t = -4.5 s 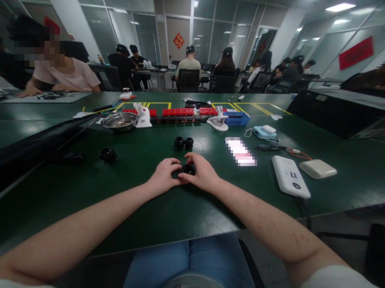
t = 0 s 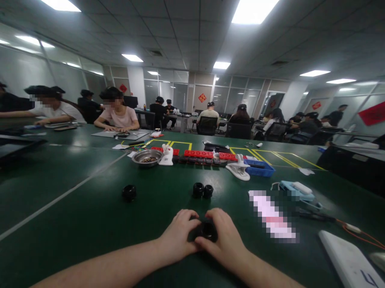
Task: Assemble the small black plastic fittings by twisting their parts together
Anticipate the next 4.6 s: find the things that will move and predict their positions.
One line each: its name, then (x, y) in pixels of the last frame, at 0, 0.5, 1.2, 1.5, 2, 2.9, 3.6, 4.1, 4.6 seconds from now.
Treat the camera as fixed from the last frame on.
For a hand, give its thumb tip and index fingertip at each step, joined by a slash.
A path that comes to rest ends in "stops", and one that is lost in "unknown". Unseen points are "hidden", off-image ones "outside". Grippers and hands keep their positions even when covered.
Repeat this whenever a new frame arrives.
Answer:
right hand: (201, 235)/(204, 218) (202, 239)/(201, 222) (205, 242)/(201, 214) (206, 238)/(203, 216) (204, 238)/(204, 217) (206, 235)/(206, 213) (208, 237)/(206, 215) (208, 238)/(204, 217) (206, 240)/(205, 217)

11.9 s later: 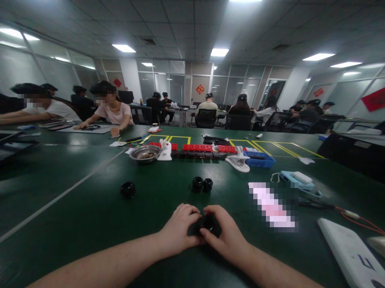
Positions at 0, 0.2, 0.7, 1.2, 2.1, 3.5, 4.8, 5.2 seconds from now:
right hand: (208, 231)/(204, 212) (210, 238)/(202, 211) (211, 235)/(205, 205) (208, 238)/(202, 207) (213, 241)/(201, 212) (207, 232)/(206, 211) (211, 236)/(205, 209) (213, 238)/(205, 211)

